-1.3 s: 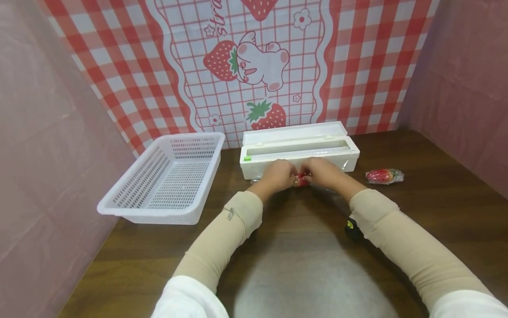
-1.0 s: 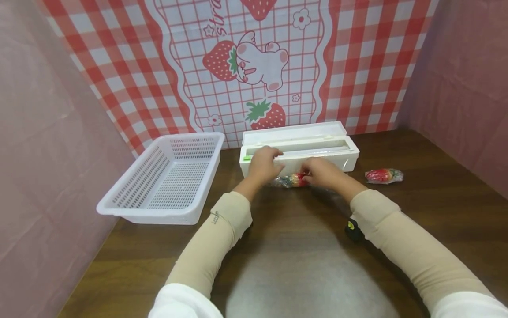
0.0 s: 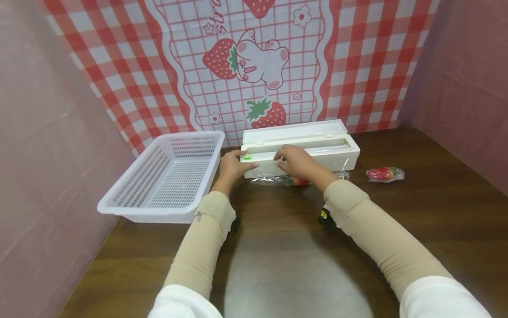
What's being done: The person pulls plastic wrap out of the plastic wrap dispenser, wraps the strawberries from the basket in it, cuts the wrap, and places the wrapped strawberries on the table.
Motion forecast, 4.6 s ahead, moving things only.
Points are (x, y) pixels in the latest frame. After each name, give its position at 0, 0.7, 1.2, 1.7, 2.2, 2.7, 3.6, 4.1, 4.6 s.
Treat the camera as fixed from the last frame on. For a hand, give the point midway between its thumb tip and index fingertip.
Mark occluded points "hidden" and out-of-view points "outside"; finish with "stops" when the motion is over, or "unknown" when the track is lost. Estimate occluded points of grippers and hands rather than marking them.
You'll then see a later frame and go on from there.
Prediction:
green slide cutter: (248, 157) hidden hidden (251, 159) (254, 159) (257, 158) (262, 158) (264, 157) (266, 157)
right hand: (280, 162) (251, 160) (255, 161) (256, 160) (260, 158) (265, 157) (268, 156) stops

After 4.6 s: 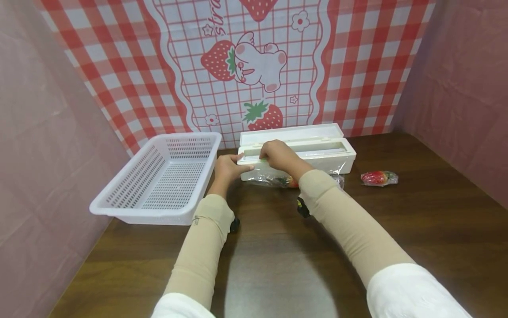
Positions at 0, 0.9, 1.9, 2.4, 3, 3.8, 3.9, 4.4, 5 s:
green slide cutter: (264, 159) (271, 158) (281, 158) (285, 157) (290, 157) (294, 156) (295, 156) (299, 156) (304, 157)
right hand: (269, 158) (276, 157) (286, 156) (290, 156) (294, 156) (299, 156) (299, 156) (303, 155) (308, 155)

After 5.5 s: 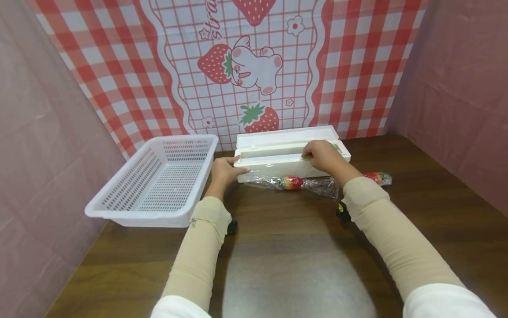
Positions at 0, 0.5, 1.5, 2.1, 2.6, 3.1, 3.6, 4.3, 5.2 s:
green slide cutter: (306, 157) (310, 157) (317, 156) (319, 155) (321, 154) (323, 154) (324, 155) (327, 154) (334, 154)
right hand: (310, 156) (314, 156) (321, 155) (323, 155) (324, 155) (326, 155) (327, 154) (331, 154) (338, 154)

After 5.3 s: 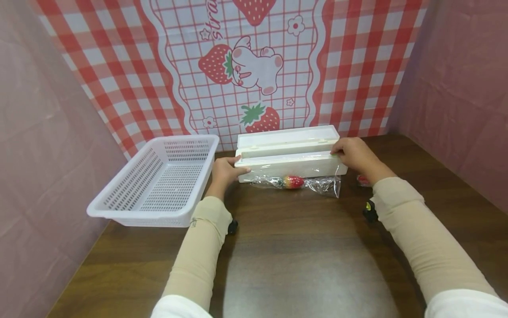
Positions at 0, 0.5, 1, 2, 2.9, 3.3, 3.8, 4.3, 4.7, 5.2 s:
red strawberry: (294, 182) (294, 182) (294, 182) (294, 182) (287, 183) (286, 186) (292, 196) (300, 200) stops
clear plastic wrap sheet: (291, 181) (291, 181) (291, 181) (291, 181) (279, 181) (278, 184) (282, 191) (290, 196) (299, 195) (299, 195)
green slide cutter: (336, 154) (339, 153) (340, 153) (347, 152) stops
left hand: (250, 162) (250, 162) (250, 162) (251, 162) (251, 163) (251, 163) (251, 165) (252, 162) (294, 188) (299, 199)
right hand: (339, 153) (342, 153) (344, 153) (351, 153) (295, 184) (293, 184) (299, 196) (306, 202) (314, 198) (309, 200)

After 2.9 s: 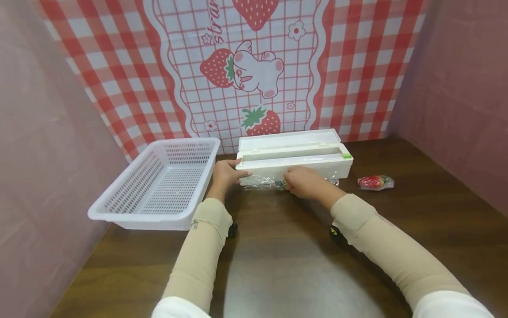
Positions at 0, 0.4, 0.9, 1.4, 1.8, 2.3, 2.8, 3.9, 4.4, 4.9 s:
red strawberry: (288, 185) (287, 188) (293, 198) (301, 203) (302, 203) (301, 203) (300, 201) (298, 196) stops
clear plastic wrap sheet: (280, 184) (279, 186) (283, 194) (291, 198) (300, 198) (300, 198) (296, 202) (296, 196) stops
left hand: (251, 165) (252, 166) (252, 167) (253, 165) (295, 190) (300, 202) (296, 200) (284, 198) (276, 198) (295, 190)
right hand: (296, 187) (294, 187) (300, 198) (307, 204) (315, 200) (310, 202) (309, 195) (319, 196) (326, 189) (310, 192)

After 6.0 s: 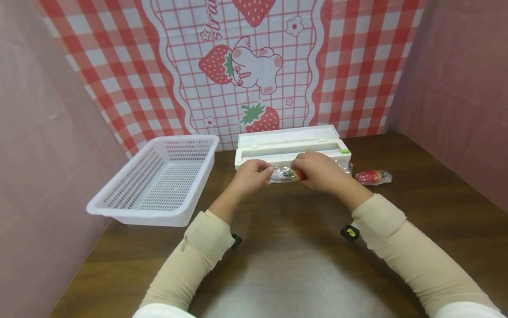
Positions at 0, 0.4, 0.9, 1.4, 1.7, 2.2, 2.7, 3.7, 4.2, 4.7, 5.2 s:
red strawberry: (295, 175) (290, 173) (289, 176) (287, 177) (288, 178) (282, 170) (291, 163) (290, 176) (291, 175) (294, 173) (298, 173)
clear plastic wrap sheet: (287, 175) (287, 173) (285, 175) (283, 175) (283, 176) (282, 169) (288, 161) (287, 175) (290, 174) (292, 173) (296, 173)
left hand: (278, 169) (283, 167) (288, 167) (293, 175) (294, 178) (284, 170) (288, 167) (289, 171) (288, 176) (282, 172) (283, 174)
right hand: (302, 177) (297, 174) (290, 176) (285, 179) (287, 180) (302, 163) (297, 160) (298, 172) (301, 172) (304, 169) (311, 169)

